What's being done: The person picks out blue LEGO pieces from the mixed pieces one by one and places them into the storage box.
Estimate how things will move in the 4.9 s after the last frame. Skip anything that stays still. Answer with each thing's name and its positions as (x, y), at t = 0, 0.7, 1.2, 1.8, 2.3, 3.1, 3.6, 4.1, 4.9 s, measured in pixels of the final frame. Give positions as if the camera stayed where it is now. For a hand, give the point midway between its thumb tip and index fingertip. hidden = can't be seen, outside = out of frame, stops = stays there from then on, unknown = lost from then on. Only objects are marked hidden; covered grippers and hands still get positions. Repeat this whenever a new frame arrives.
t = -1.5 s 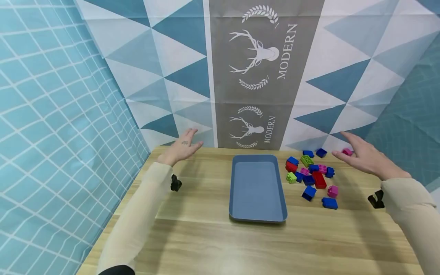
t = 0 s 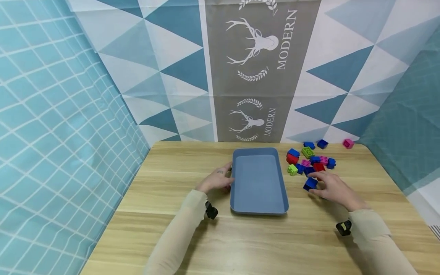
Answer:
gray-blue storage tray: (258, 181) (245, 181) stops
large blue brick: (310, 184) (311, 184) (304, 183) (273, 188) (263, 199) (265, 201) (266, 204) stops
left hand: (229, 171) (217, 170) stops
right hand: (306, 185) (308, 186) (303, 185) (272, 190) (259, 202) (262, 208) (264, 208) (262, 208) (263, 166)

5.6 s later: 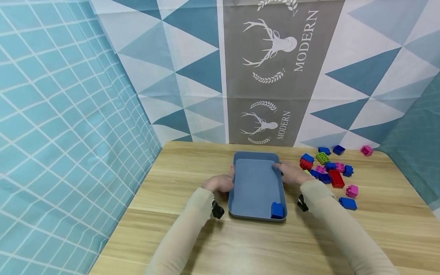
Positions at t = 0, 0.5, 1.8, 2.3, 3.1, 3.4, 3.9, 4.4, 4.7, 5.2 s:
small blue brick: hidden (282, 176) (285, 179) (288, 179) (265, 199) (262, 206) (259, 210) (260, 209) (261, 207) (256, 211)
right hand: (275, 172) (277, 179) (280, 186) (281, 179) (256, 202) (254, 211) (251, 217) (251, 217) (253, 216) (293, 202)

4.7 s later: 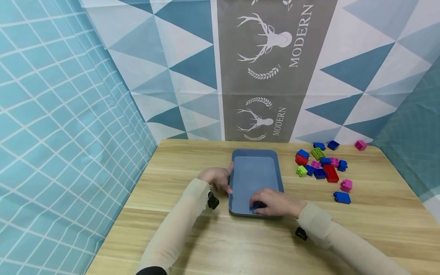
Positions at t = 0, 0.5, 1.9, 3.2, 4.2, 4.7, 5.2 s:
small blue brick: (258, 205) (239, 210) stops
large blue brick: (342, 197) (342, 197) (341, 197) (286, 181) (246, 198) (248, 198) (255, 193)
right hand: (249, 212) (289, 198) (334, 200) (281, 185) (239, 205) (240, 203) (248, 198)

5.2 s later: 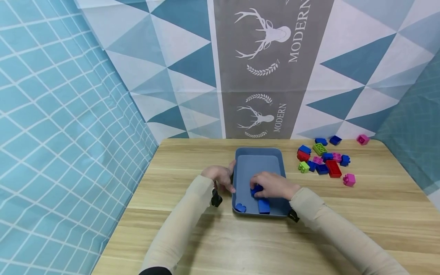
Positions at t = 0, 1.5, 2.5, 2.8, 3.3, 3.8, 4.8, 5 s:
square blue brick: (311, 166) (312, 165) (315, 174) (310, 177) (290, 184) (284, 192) (283, 203) (284, 204)
right hand: (250, 195) (305, 167) (309, 179) (305, 180) (285, 187) (278, 194) (278, 208) (278, 209)

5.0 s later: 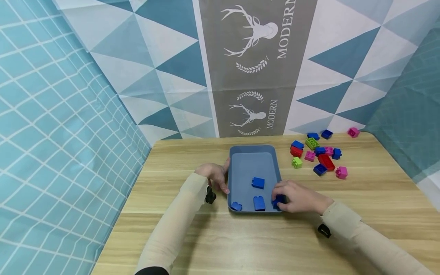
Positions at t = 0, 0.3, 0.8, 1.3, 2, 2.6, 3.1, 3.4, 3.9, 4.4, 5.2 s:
square dark blue brick: (320, 170) (320, 170) (320, 170) (320, 170) hidden hidden (309, 173) (300, 171) (274, 168) (252, 181) (238, 188)
right hand: (273, 205) (272, 206) (269, 205) (266, 200) (312, 173) (313, 173) (305, 176) (296, 176) (268, 170) (246, 183) (237, 192)

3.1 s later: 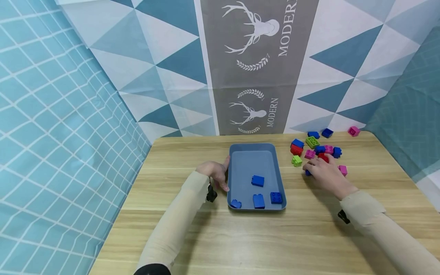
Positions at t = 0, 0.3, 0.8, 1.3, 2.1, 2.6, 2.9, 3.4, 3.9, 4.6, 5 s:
square dark blue brick: (309, 172) (301, 169) (275, 167) (252, 179) (238, 186) stops
right hand: (305, 174) (296, 174) (268, 168) (246, 181) (237, 190) (236, 192) (237, 190) (257, 161) (289, 143) (291, 146) (290, 148)

